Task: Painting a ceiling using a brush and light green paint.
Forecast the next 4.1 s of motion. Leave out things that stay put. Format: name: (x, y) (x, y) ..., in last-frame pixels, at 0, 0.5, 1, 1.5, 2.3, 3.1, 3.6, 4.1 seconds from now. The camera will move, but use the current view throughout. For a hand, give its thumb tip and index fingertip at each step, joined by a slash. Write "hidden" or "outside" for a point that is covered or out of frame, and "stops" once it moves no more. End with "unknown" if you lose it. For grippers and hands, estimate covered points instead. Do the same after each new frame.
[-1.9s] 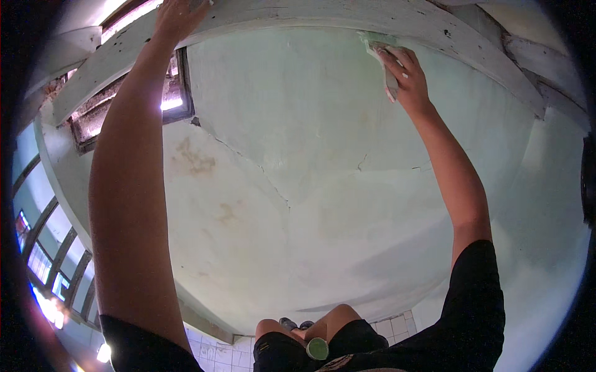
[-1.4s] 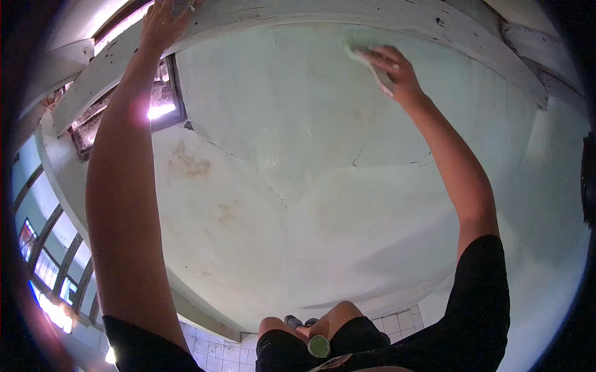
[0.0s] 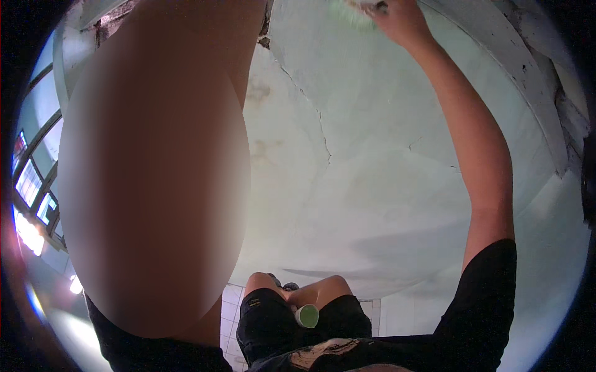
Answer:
paintbrush with a pale handle: (361, 9) (332, 100) (312, 113) (369, 38) (377, 59) (353, 67) (387, 8) (343, 233)
right hand: (359, 16)/(364, 7) (329, 105)/(332, 96) (322, 113)/(309, 101) (374, 44)/(368, 32) (381, 67)/(377, 54) (354, 73)/(345, 62) (380, 7)/outside (341, 236)/(346, 230)

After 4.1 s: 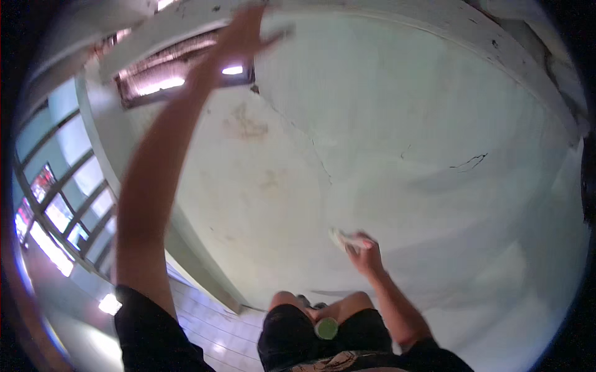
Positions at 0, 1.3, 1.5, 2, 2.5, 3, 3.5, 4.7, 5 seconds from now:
paintbrush with a pale handle: (348, 240) (312, 95) (355, 44) (335, 56) (301, 106) (308, 48) (296, 118) (334, 29) (330, 51)
left hand: (292, 41)/(275, 10) (304, 102)/(313, 78) (344, 44)/(360, 34) (329, 56)/(343, 46) (302, 113)/(306, 105) (307, 53)/(321, 40) (295, 129)/(296, 120) (330, 44)/(330, 36) (322, 58)/(340, 48)
right hand: (347, 244)/(350, 237) outside outside outside outside outside outside outside outside

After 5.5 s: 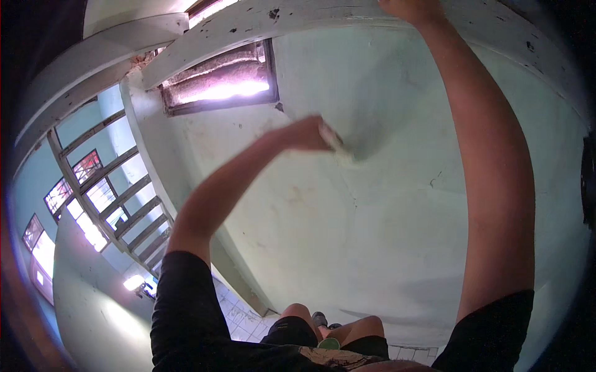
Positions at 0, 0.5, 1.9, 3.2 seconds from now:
paintbrush with a pale handle: (335, 142) (315, 84) (306, 65) (291, 69)
left hand: (334, 154)/(340, 145) (308, 94)/(320, 81) (298, 79)/(303, 66) (293, 73)/(303, 59)

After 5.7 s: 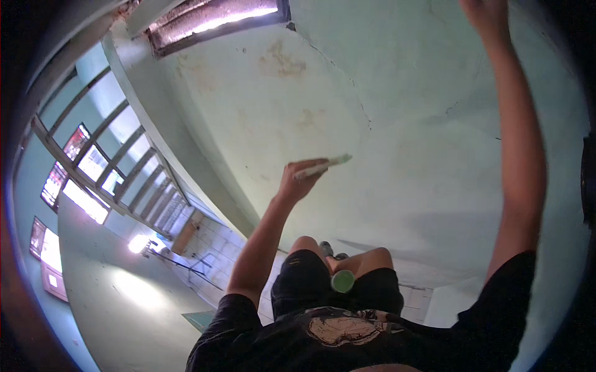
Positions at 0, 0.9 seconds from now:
paintbrush with a pale handle: (324, 166) (426, 259)
left hand: (324, 171)/(325, 163) (394, 248)/(402, 233)
right hand: outside (423, 259)/(428, 257)

